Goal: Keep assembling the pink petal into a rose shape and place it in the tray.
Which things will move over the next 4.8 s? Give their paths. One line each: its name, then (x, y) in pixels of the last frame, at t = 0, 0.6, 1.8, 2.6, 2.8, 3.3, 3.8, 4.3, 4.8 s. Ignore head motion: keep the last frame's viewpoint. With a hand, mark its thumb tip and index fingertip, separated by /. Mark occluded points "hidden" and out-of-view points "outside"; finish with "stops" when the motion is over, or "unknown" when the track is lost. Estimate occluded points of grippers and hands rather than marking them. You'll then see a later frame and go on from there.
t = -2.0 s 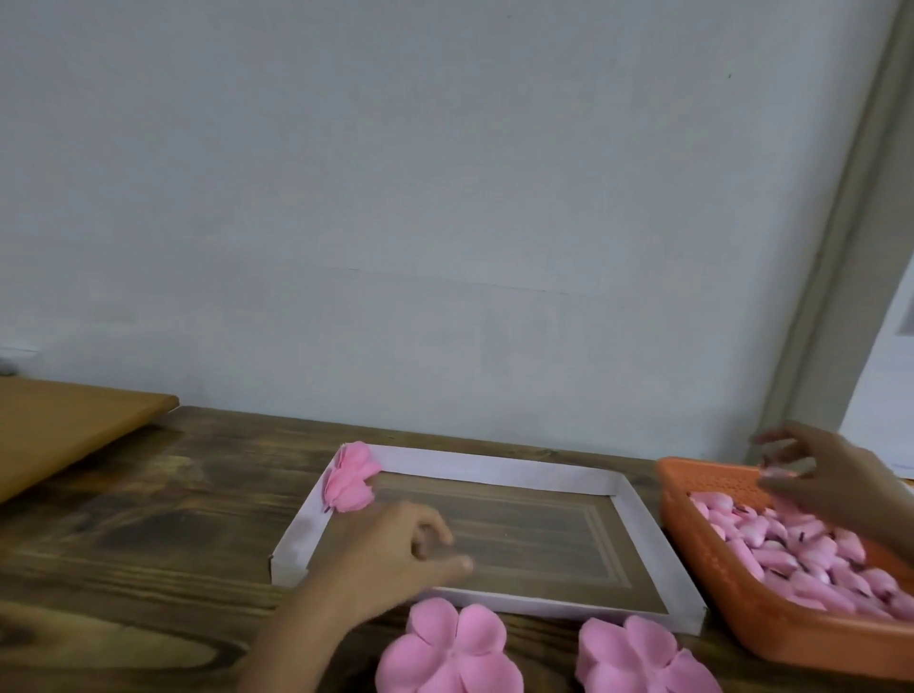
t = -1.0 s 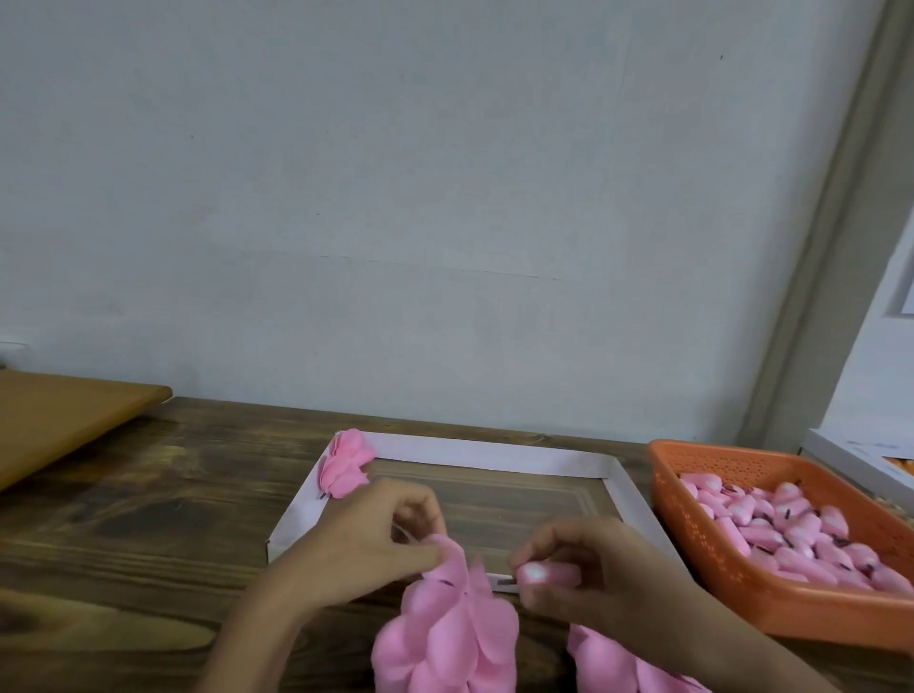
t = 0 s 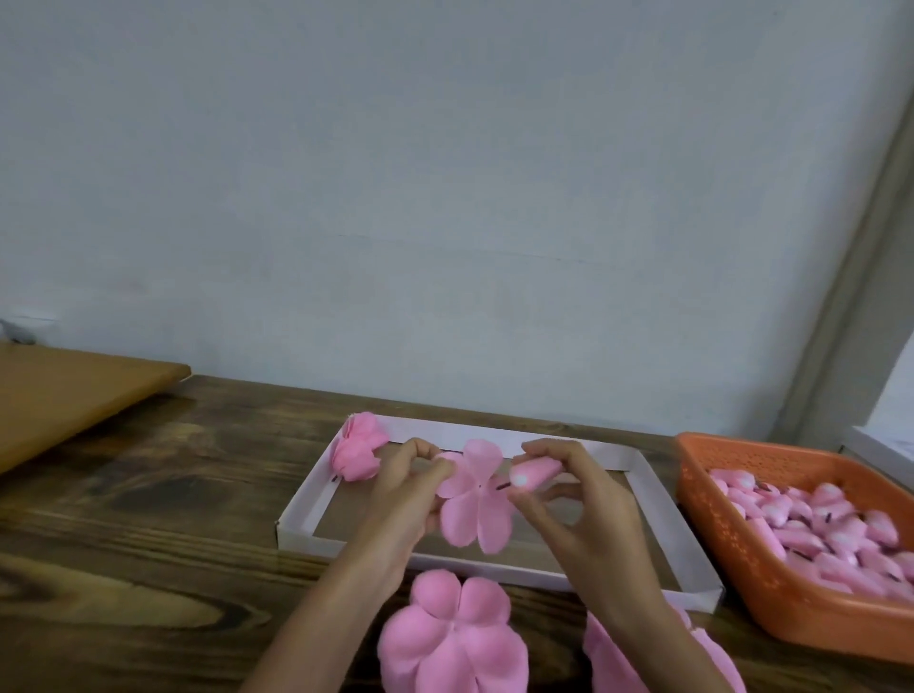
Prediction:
pink foam rose bud: (534, 473) (525, 488) (516, 483) (526, 500) (522, 504) (542, 493) (552, 490) (537, 499) (548, 478)
pink five-lobed petal sheet: (476, 494) (488, 504) (499, 526) (493, 517) (494, 523) (514, 541) (507, 518) (510, 524) (522, 517)
left hand: (454, 466)/(446, 465) (473, 472)/(467, 466) (511, 488)/(528, 467) (491, 490)/(475, 465) (492, 477)/(490, 473) (521, 487)/(528, 478) (486, 484)/(483, 464) (516, 482)/(500, 457) (500, 474)/(523, 465)
right hand: (511, 491)/(525, 456) (504, 510)/(514, 481) (511, 504)/(510, 455) (513, 520)/(519, 494) (508, 524)/(513, 489) (512, 515)/(520, 464) (531, 503)/(538, 485) (513, 517)/(529, 494) (527, 497)/(548, 444)

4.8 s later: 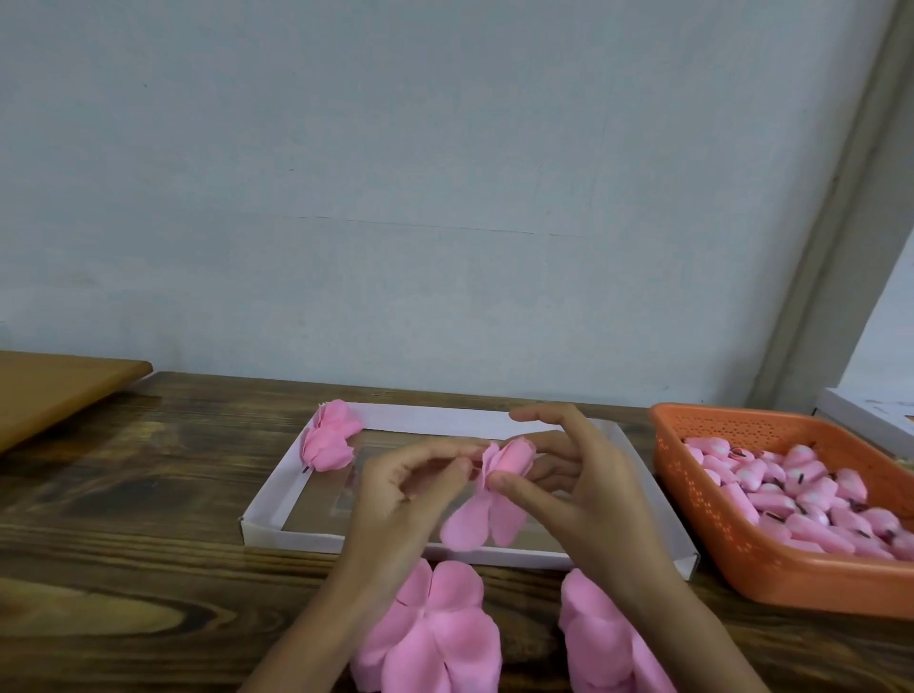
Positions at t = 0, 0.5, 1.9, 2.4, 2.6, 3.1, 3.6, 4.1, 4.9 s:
pink foam rose bud: (514, 457) (494, 461) (493, 461) (453, 430) (454, 435) (466, 435) (492, 441) (478, 437) (467, 430)
pink five-lobed petal sheet: (487, 499) (473, 506) (472, 495) (454, 490) (457, 486) (473, 465) (489, 458) (480, 469) (469, 445)
left hand: (465, 455)/(488, 445) (477, 474)/(478, 451) (479, 457)/(483, 431) (442, 432)/(463, 441) (443, 434)/(467, 444) (458, 444)/(468, 431) (453, 431)/(487, 444) (475, 447)/(484, 436) (461, 436)/(476, 426)
right hand: (493, 477)/(513, 422) (503, 479)/(483, 412) (487, 480)/(498, 456) (438, 550)/(430, 507) (456, 518)/(433, 504) (462, 471)/(456, 469) (492, 457)/(501, 472) (509, 436)/(514, 464) (471, 471)/(471, 467)

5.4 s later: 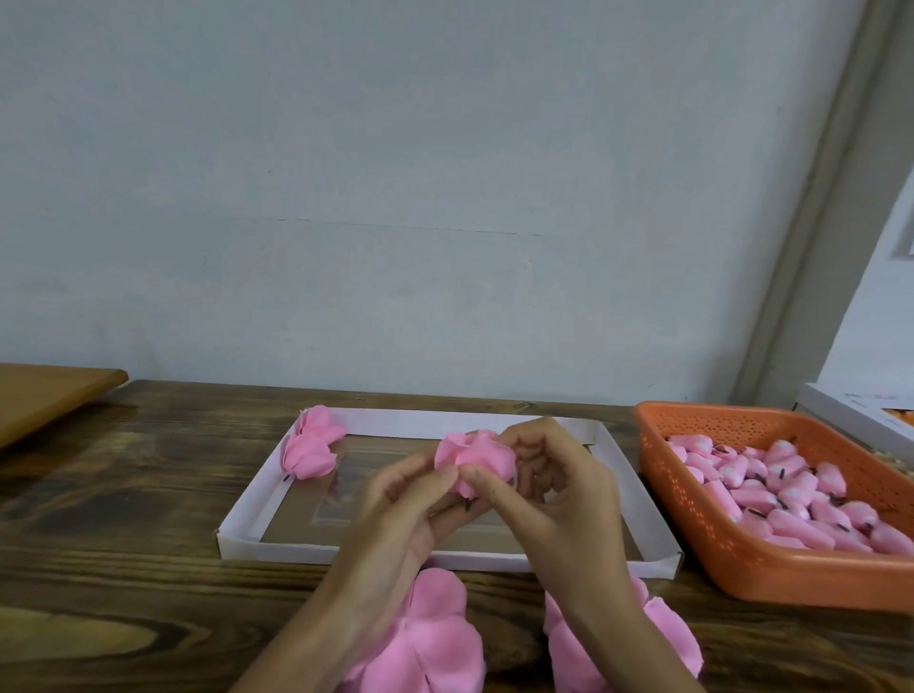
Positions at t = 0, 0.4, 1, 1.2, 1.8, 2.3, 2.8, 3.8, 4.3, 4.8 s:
pink foam rose bud: (477, 450) (467, 456) (450, 459) (446, 457) (438, 455) (436, 456) (429, 457) (441, 477) (457, 480) (430, 502)
pink five-lobed petal sheet: (476, 463) (466, 469) (448, 469) (444, 467) (435, 465) (435, 466) (425, 470) (441, 492) (457, 492) (432, 508)
left hand: (455, 452)/(483, 448) (470, 462)/(484, 458) (458, 467)/(469, 471) (447, 458)/(473, 458) (460, 458)/(467, 440) (458, 460)/(463, 433) (463, 464)/(464, 449) (488, 505)/(452, 434) (492, 535)/(464, 448) (454, 546)/(438, 488)
right hand: (465, 472)/(493, 462) (464, 476)/(492, 478) (444, 489)/(480, 483) (460, 488)/(482, 480) (455, 489)/(467, 471) (452, 491)/(491, 462) (466, 485)/(480, 454) (436, 511)/(442, 456) (446, 507)/(444, 474) (431, 518)/(435, 480)

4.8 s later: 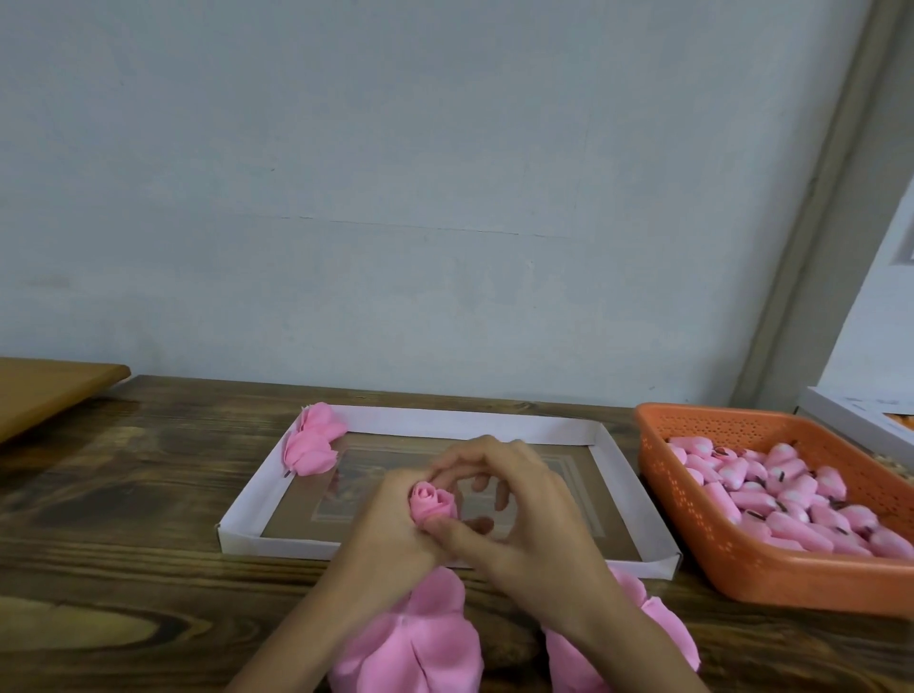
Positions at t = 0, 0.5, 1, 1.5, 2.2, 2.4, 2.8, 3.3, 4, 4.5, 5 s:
pink foam rose bud: (430, 500) (385, 476) (393, 487) (392, 475) (404, 493) (380, 478) (411, 474) (386, 486) (373, 476) (368, 472) (384, 470)
pink five-lobed petal sheet: (431, 506) (385, 481) (395, 491) (392, 482) (404, 497) (382, 484) (413, 478) (387, 492) (375, 482) (371, 478) (387, 476)
left hand: (453, 544)/(438, 486) (460, 465)/(437, 503) (440, 442)/(463, 460) (456, 470)/(422, 492) (469, 479)/(437, 507) (428, 442)/(428, 468) (453, 453)/(461, 447) (442, 442)/(475, 476) (431, 434)/(424, 500) (420, 432)/(403, 489) (436, 433)/(421, 490)
right hand: (431, 515)/(435, 478) (461, 467)/(468, 457) (398, 527)/(420, 493) (421, 518)/(425, 467) (417, 511)/(413, 472) (424, 505)/(436, 465) (413, 513)/(428, 487) (421, 509)/(410, 509) (404, 526)/(424, 516) (393, 521)/(410, 490) (401, 502)/(399, 500)

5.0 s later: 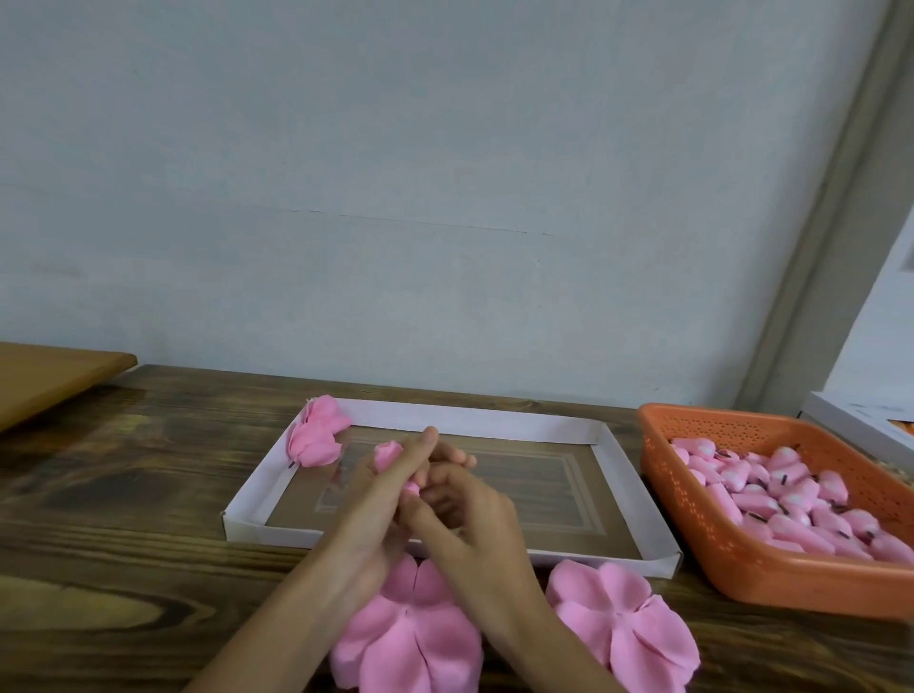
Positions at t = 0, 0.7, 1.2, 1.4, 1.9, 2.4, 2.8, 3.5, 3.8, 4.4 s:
pink five-lobed petal sheet: (407, 617) (405, 614) (407, 600) (420, 579) (423, 571) (453, 510) (432, 505) (428, 496) stops
left hand: (443, 427)/(427, 482) (426, 431)/(399, 481) (438, 431)/(410, 484) (435, 434)/(408, 488) (436, 429)/(413, 483) (431, 424)/(439, 446) (426, 421)/(438, 412) (430, 422)/(439, 431) (436, 428)/(446, 425) (449, 434)/(429, 416)
right hand: (406, 493)/(404, 492) (435, 571)/(419, 564) (434, 546)/(422, 542) (443, 526)/(438, 528) (412, 560)/(438, 508) (471, 489)/(461, 470) (432, 484)/(434, 458) (407, 481)/(428, 456) (400, 485)/(428, 445) (402, 490)/(427, 433)

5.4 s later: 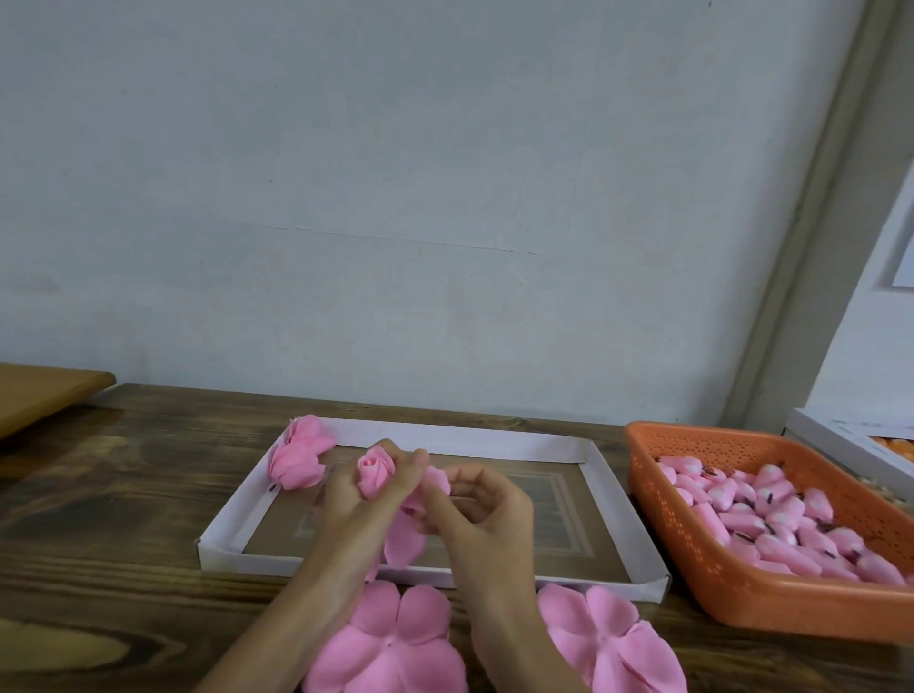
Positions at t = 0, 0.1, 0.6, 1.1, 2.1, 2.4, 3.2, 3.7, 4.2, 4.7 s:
pink foam rose bud: (374, 472) (376, 471) (391, 463) (387, 471) (368, 462) (352, 459) (389, 468) (382, 467) (368, 464) (348, 460)
pink five-lobed petal sheet: (374, 477) (376, 477) (391, 471) (387, 476) (368, 467) (352, 465) (389, 475) (382, 473) (368, 469) (348, 464)
pink five-lobed petal sheet: (407, 512) (407, 511) (400, 510) (407, 515) (387, 517) (382, 512) (391, 509) (389, 512) (384, 515) (382, 507)
left hand: (425, 453)/(414, 475) (432, 456)/(423, 482) (436, 464)/(421, 463) (421, 449)/(441, 460) (412, 446)/(402, 462) (427, 465)/(394, 459) (439, 467)/(415, 484) (431, 461)/(418, 487) (427, 461)/(400, 487) (398, 438)/(377, 472)
right hand: (423, 480)/(425, 488) (424, 475)/(431, 493) (418, 475)/(408, 486) (440, 469)/(414, 479) (449, 452)/(423, 432) (376, 544)/(418, 495) (420, 480)/(411, 488) (431, 465)/(413, 507) (435, 458)/(408, 470) (397, 515)/(407, 528)

